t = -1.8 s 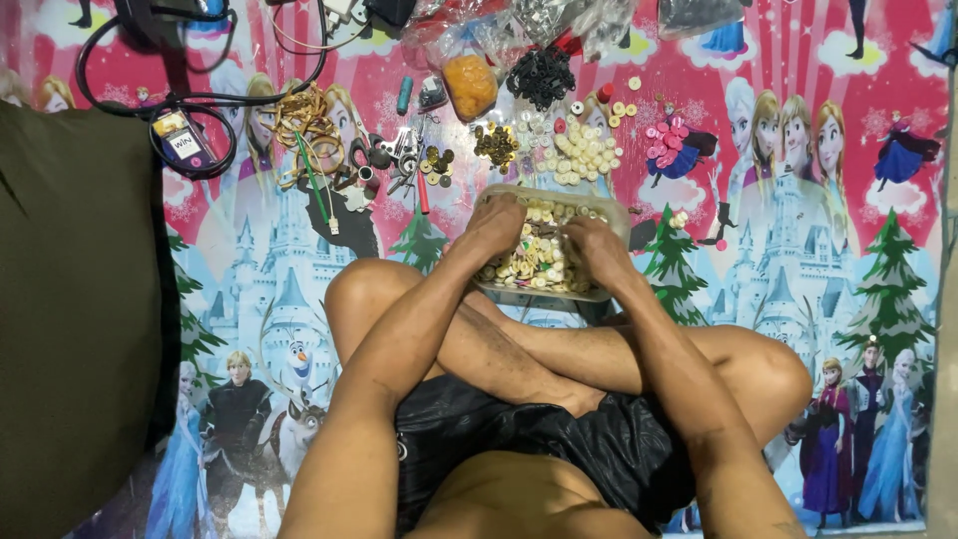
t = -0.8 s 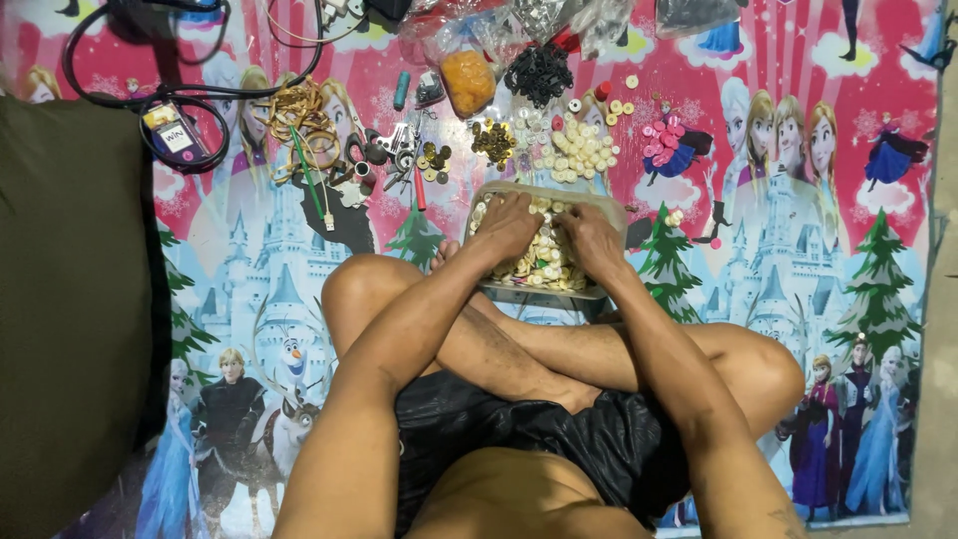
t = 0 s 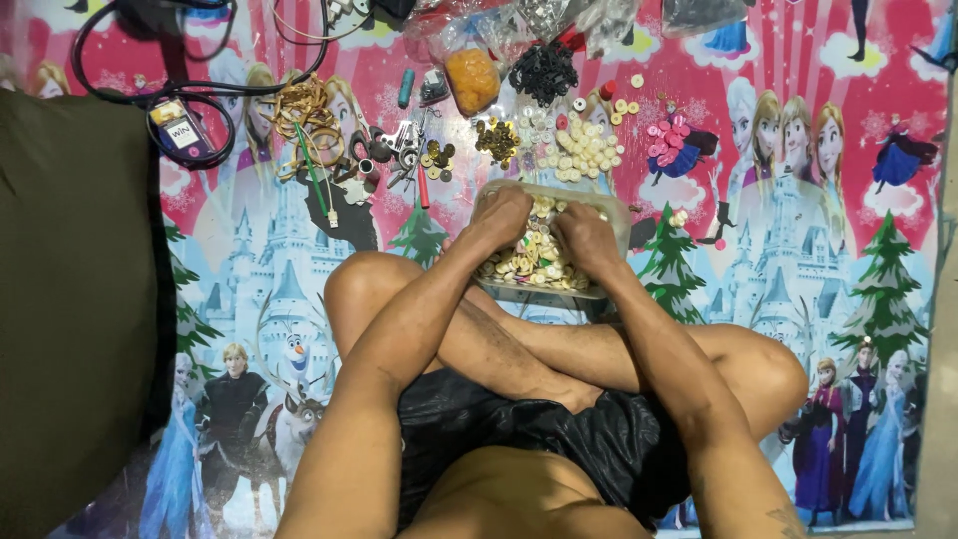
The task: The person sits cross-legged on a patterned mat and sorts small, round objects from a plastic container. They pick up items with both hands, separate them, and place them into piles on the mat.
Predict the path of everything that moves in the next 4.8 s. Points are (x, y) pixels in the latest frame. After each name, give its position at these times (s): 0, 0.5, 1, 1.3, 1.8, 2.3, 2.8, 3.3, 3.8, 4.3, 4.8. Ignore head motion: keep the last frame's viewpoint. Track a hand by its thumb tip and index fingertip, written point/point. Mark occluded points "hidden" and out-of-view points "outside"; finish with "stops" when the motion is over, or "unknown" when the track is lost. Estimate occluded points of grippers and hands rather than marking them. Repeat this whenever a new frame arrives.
left hand: (519, 219)/(521, 216) (554, 226)/(562, 222) (562, 211)/(563, 210) (536, 193)/(540, 188) (535, 195)/(538, 195) (534, 197)/(537, 195) (521, 219)/(522, 219) (519, 217)/(520, 218) (525, 210)/(524, 213) stops
right hand: (552, 228)/(558, 227) (595, 216)/(597, 213) (583, 210)/(576, 210) (545, 270)/(534, 261) (537, 268)/(526, 256) (572, 238)/(553, 226) (542, 247)/(531, 238) (546, 251)/(539, 239) (541, 247)/(540, 236) (562, 245)/(561, 239) (551, 241)/(550, 237)

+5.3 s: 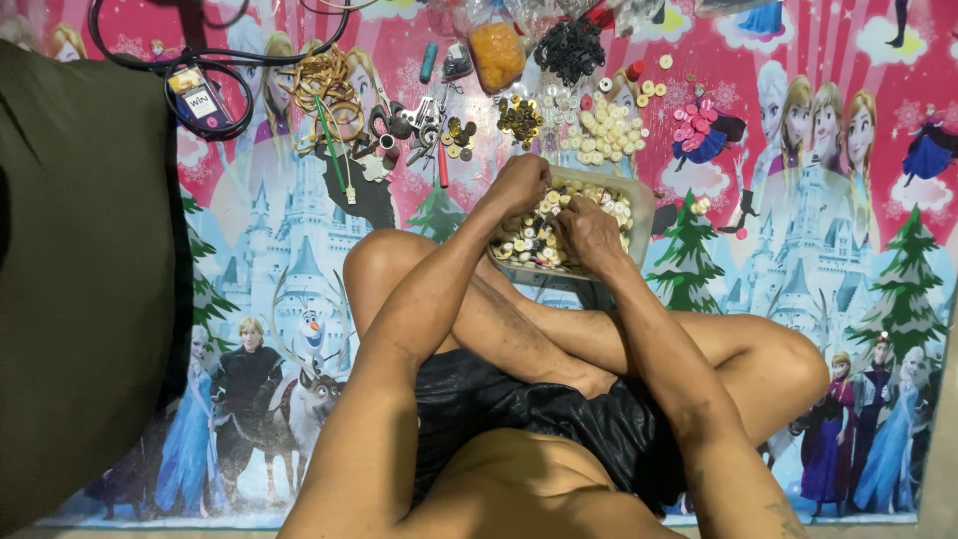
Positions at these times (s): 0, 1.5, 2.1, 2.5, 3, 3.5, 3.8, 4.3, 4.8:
small gold button: hidden (573, 206) (568, 190) (544, 171) hidden hidden hidden hidden hidden
left hand: (546, 188)/(547, 193) (570, 198)/(572, 196) (574, 180)/(570, 186) (548, 162)/(545, 169) (457, 142)/(460, 140) (458, 132)/(461, 137) (499, 125)/(504, 133) (536, 203)/(541, 202) (531, 201)/(542, 200)
right hand: (565, 229)/(570, 225) (573, 196)/(575, 197) (559, 197)/(570, 173) (538, 182)/(547, 159) (534, 129)/(536, 124) (537, 123)/(536, 115) (589, 158)/(588, 149) (559, 240)/(548, 234) (567, 233)/(551, 224)

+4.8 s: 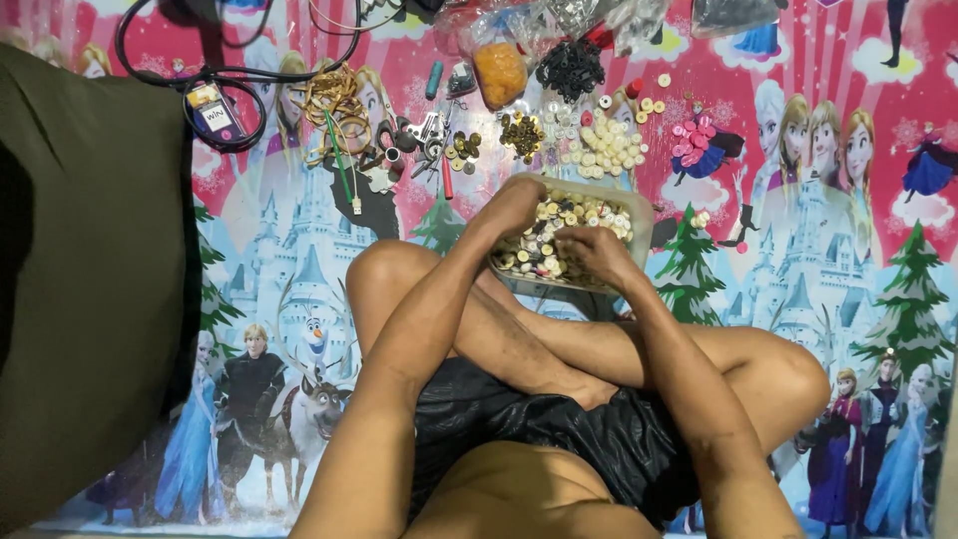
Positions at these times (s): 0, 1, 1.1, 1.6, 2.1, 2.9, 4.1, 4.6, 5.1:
small gold button: hidden hidden hidden hidden hidden hidden (559, 228) (566, 210) (566, 204)
left hand: (532, 211)/(543, 210) (530, 211)/(540, 215) (530, 212)/(540, 215) (531, 213)/(540, 214) (534, 218)/(544, 218) (546, 192)/(551, 189) (547, 195)/(551, 197) (559, 207)/(563, 204) (566, 205)/(567, 204)
right hand: (567, 242)/(551, 234) (559, 247)/(544, 241) (561, 244)/(551, 237) (540, 257)/(540, 250) (539, 244)/(544, 239) (519, 254)/(508, 252) (563, 233)/(560, 221) (564, 220)/(572, 205) (561, 211)/(568, 198)

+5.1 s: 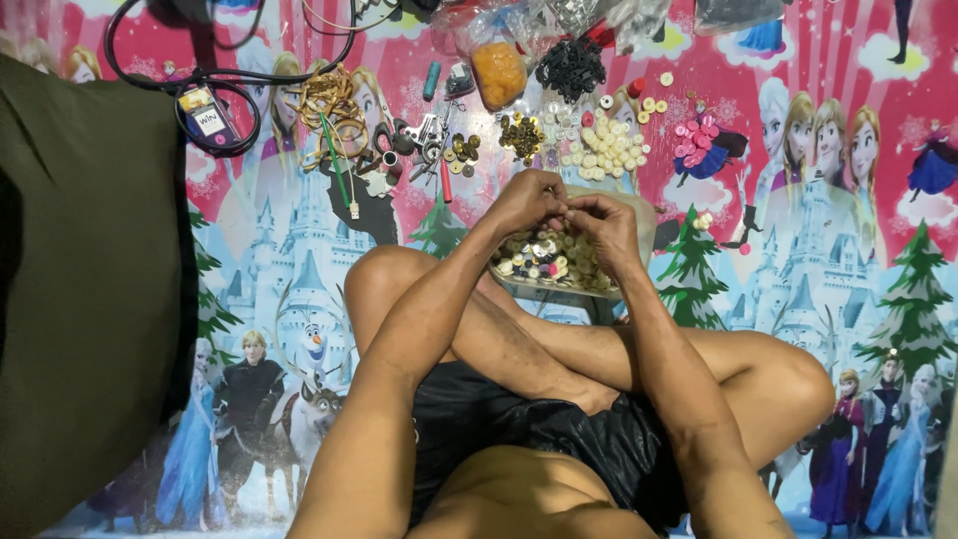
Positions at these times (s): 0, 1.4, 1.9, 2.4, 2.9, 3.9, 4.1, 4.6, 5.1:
left hand: (566, 209)/(567, 208) (486, 132)/(497, 120) (485, 137)/(498, 123) (505, 150)/(507, 130) (501, 148)/(496, 124) (500, 152)/(496, 140) (503, 159)/(497, 141) (489, 145)/(491, 131) (499, 160)/(488, 142)
right hand: (561, 215)/(568, 202) (526, 138)/(512, 132) (538, 168)/(525, 172) (549, 137)/(531, 133) (546, 122)/(526, 115) (550, 140)/(535, 133) (545, 137)/(528, 128) (537, 127)/(521, 119) (551, 138)/(535, 128)

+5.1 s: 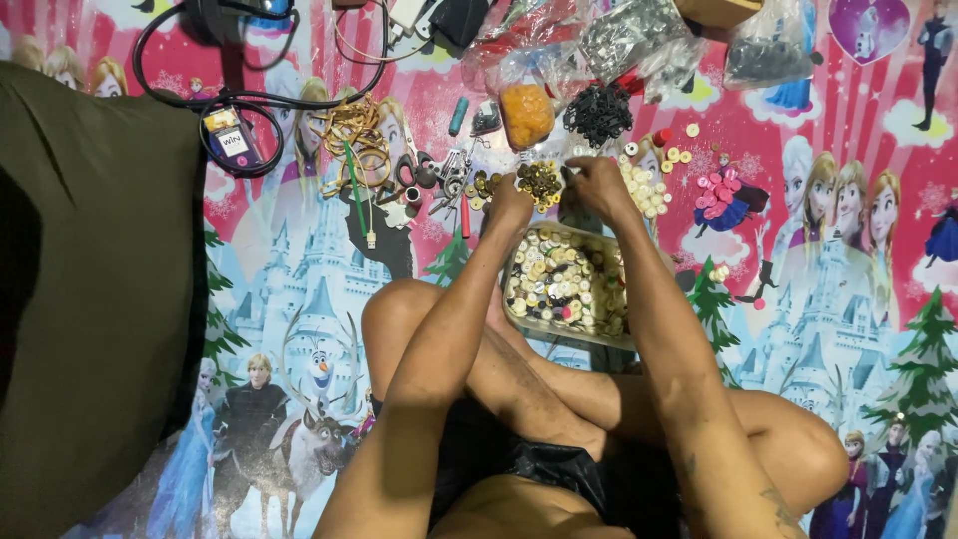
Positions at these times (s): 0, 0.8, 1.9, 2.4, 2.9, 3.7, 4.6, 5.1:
left hand: (522, 199)/(511, 178) (521, 197)/(507, 176) (583, 243)/(588, 246) (565, 220)/(570, 230) (567, 231)/(561, 242) (561, 216)/(560, 233) (576, 241)/(578, 243) (567, 234)/(569, 234)
right hand: (576, 181)/(559, 168) (563, 190)/(560, 170) (621, 292)/(620, 281) (584, 291)/(577, 284) (557, 305)/(545, 294) (537, 297)/(534, 288) (565, 259)/(575, 257) (565, 312)/(560, 285)

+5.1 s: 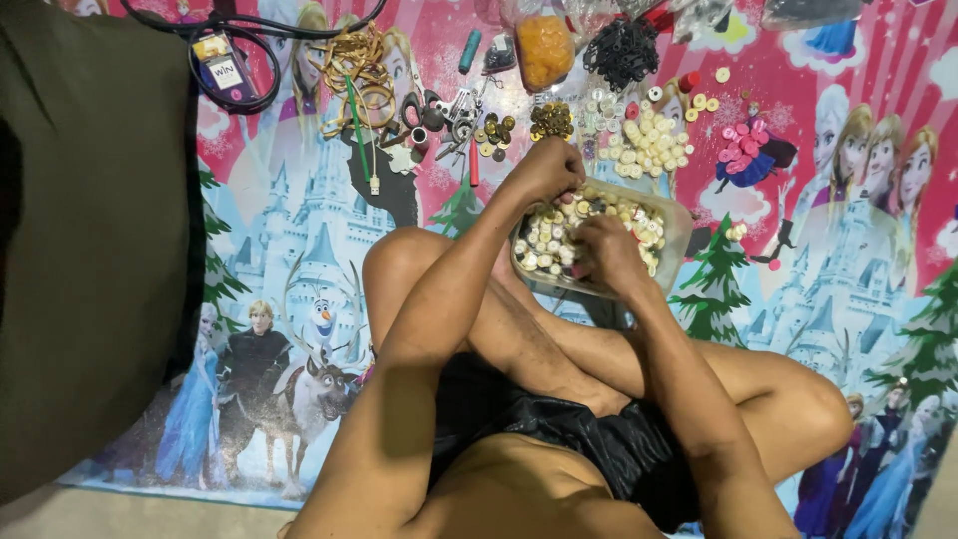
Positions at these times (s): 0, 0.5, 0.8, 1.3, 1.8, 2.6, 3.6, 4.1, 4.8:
left hand: (583, 182)/(586, 183) (575, 164)/(582, 165) (578, 165)/(585, 165) (573, 162)/(582, 164) (582, 175)/(589, 180) (592, 184)/(592, 188) (588, 185)/(589, 187) (591, 190)/(591, 191) (600, 198)/(596, 209)
right hand: (575, 266)/(572, 238) (572, 240)/(559, 209) (572, 234)/(563, 219) (560, 206)/(561, 205) (572, 221)/(578, 210) (576, 253)/(573, 245) (565, 248)/(566, 243) (589, 229)/(592, 221) (590, 219)/(594, 211)

